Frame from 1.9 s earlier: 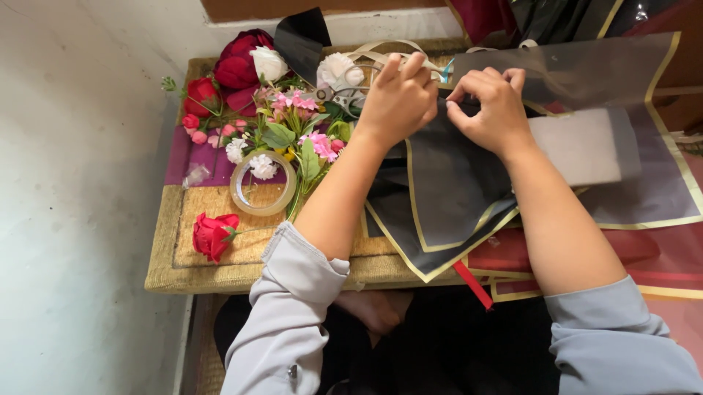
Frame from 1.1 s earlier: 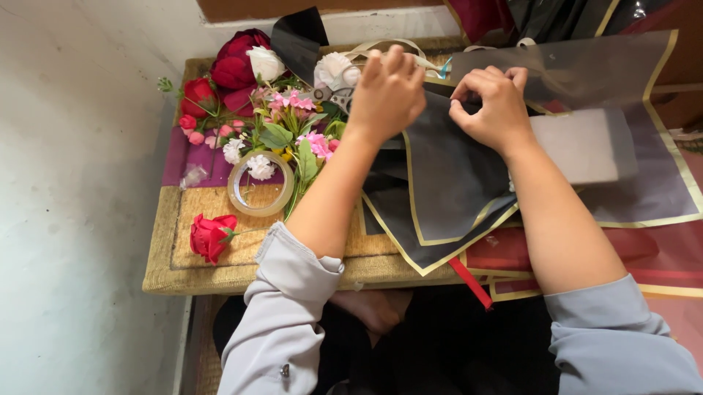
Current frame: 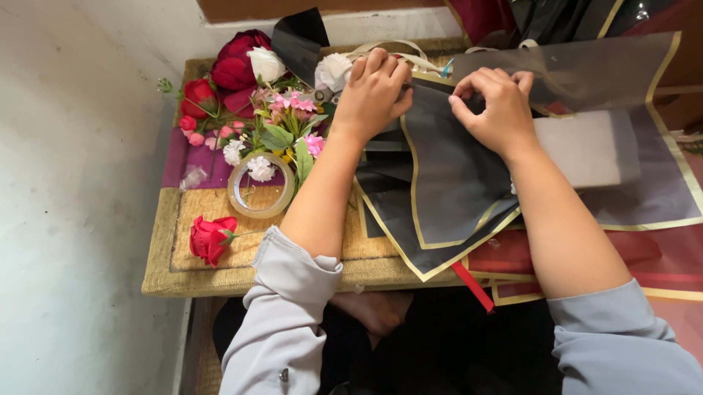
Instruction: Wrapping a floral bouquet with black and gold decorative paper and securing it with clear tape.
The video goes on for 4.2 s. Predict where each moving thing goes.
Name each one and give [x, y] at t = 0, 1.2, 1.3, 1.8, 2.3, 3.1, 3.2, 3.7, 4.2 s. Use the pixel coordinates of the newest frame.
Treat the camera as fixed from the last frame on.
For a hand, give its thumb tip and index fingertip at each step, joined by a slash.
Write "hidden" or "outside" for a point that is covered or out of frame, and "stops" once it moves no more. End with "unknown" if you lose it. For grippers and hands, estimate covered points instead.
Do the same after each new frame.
left hand: [406, 88]/[400, 74] [428, 95]/[415, 92] [427, 95]/[415, 90] [412, 82]/[397, 82] [415, 83]/[395, 72] [425, 86]/[427, 73] [427, 87]/[423, 73] [405, 71]/[400, 65] [422, 76]/[415, 56]

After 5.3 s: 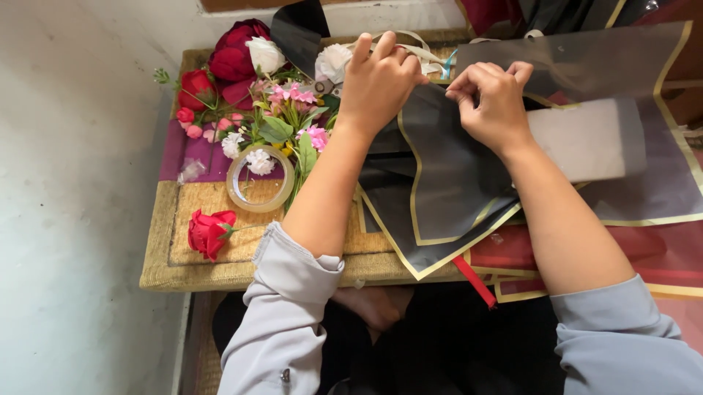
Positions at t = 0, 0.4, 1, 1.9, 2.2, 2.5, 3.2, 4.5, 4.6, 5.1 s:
left hand: [421, 69]/[405, 64] [417, 74]/[404, 69] [425, 74]/[394, 65] [410, 62]/[406, 61] [410, 58]/[407, 61] [406, 60]/[402, 63] [401, 54]/[398, 54] [438, 84]/[430, 71] [434, 81]/[431, 72] [423, 73]/[414, 70]
right hand: [457, 91]/[457, 97] [452, 90]/[449, 85] [451, 86]/[455, 91] [455, 86]/[458, 88] [461, 88]/[457, 93] [451, 91]/[451, 95] [458, 82]/[460, 88] stops

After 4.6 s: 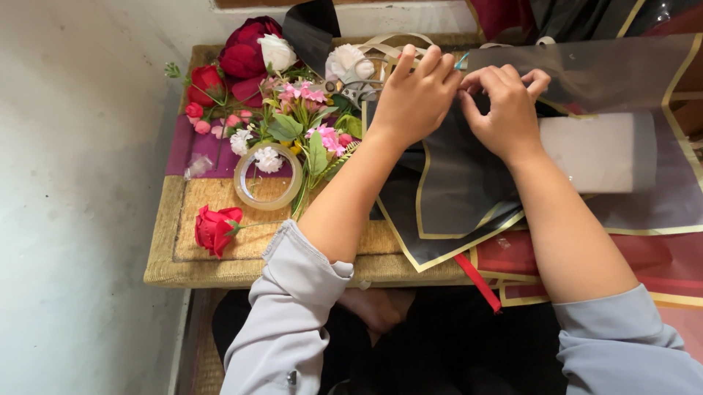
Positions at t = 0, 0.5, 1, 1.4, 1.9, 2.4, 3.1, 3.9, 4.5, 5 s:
black and gold paper bouquet wrap with white foam base: [480, 168] [479, 167] [480, 167] [481, 167] [480, 166] [479, 165] [478, 154] [479, 128] [476, 113] [467, 115]
left hand: [445, 82]/[443, 73] [434, 73]/[425, 70] [424, 68]/[418, 58] [439, 80]/[441, 76] [421, 65]/[417, 56] [415, 60]/[413, 66] [411, 62]/[418, 58] [447, 165]/[446, 159] [426, 175]/[440, 139] [433, 178]/[431, 173]
right hand: [465, 92]/[467, 90] [466, 93]/[467, 94] [467, 90]/[467, 91] [462, 95]/[464, 94] [466, 91]/[469, 95] [471, 95]/[463, 101] [480, 79]/[477, 79] [465, 88]/[461, 70] [452, 141]/[449, 137] [450, 187]/[453, 173]

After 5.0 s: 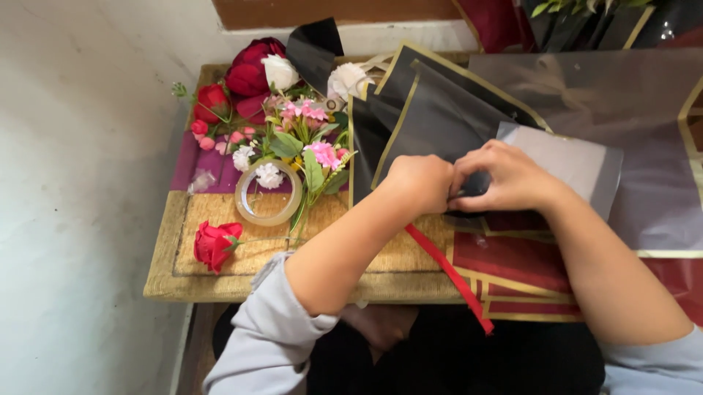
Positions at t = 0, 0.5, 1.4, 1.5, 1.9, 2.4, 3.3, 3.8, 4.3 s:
left hand: [440, 199]/[438, 195] [429, 206]/[433, 205] [400, 191]/[397, 191] [424, 194]/[416, 190] [443, 205]/[433, 202] [433, 204]/[423, 204] [432, 213]/[425, 211] [424, 223]/[415, 225] [433, 212]/[423, 209]
right hand: [457, 210]/[461, 195] [454, 212]/[456, 205] [460, 209]/[462, 203] [458, 210]/[460, 201] [459, 205]/[463, 199] [461, 210]/[465, 203] [475, 210]/[472, 205] [478, 217]/[475, 212] [474, 211]/[472, 208]

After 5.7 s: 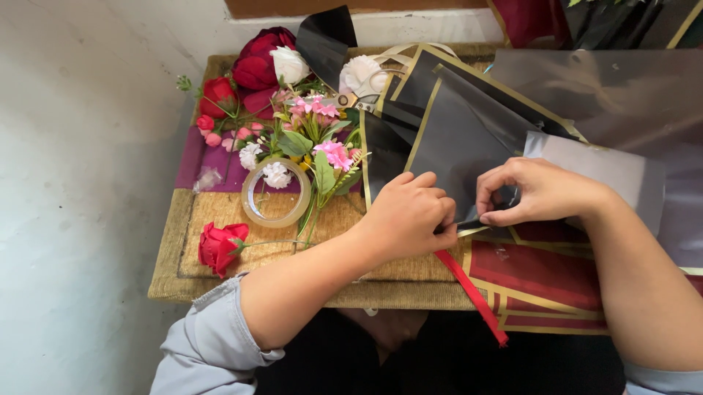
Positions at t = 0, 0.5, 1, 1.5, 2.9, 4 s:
left hand: [448, 223]/[433, 224] [454, 225]/[446, 220] [454, 218]/[446, 218] [452, 222]/[443, 220] [431, 225]/[425, 225] [438, 220]/[428, 223]
right hand: [492, 220]/[493, 220] [494, 216]/[496, 212] [490, 223]/[491, 218] [491, 219]/[498, 216] [504, 220]/[505, 217] [504, 218]/[510, 217]

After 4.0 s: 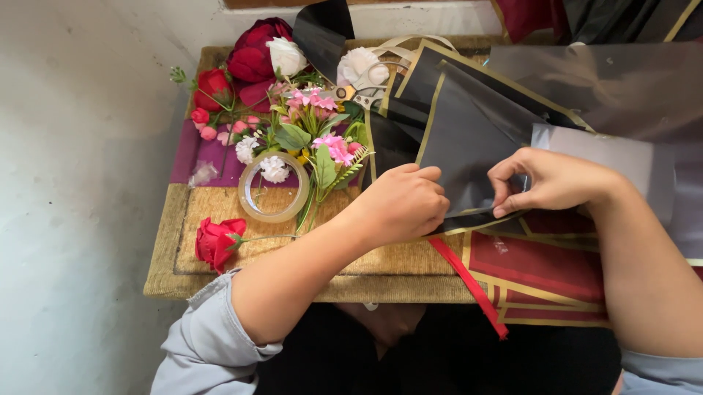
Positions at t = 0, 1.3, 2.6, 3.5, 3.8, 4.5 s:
left hand: [438, 214]/[427, 217] [410, 223]/[403, 215] [399, 147]/[412, 135] [385, 161]/[391, 156] [391, 152]/[397, 133] [410, 171]/[401, 156]
right hand: [502, 212]/[508, 211] [511, 222]/[519, 216] [497, 186]/[492, 188] [429, 177]/[428, 171] [433, 162]/[431, 154] [433, 181]/[427, 162]

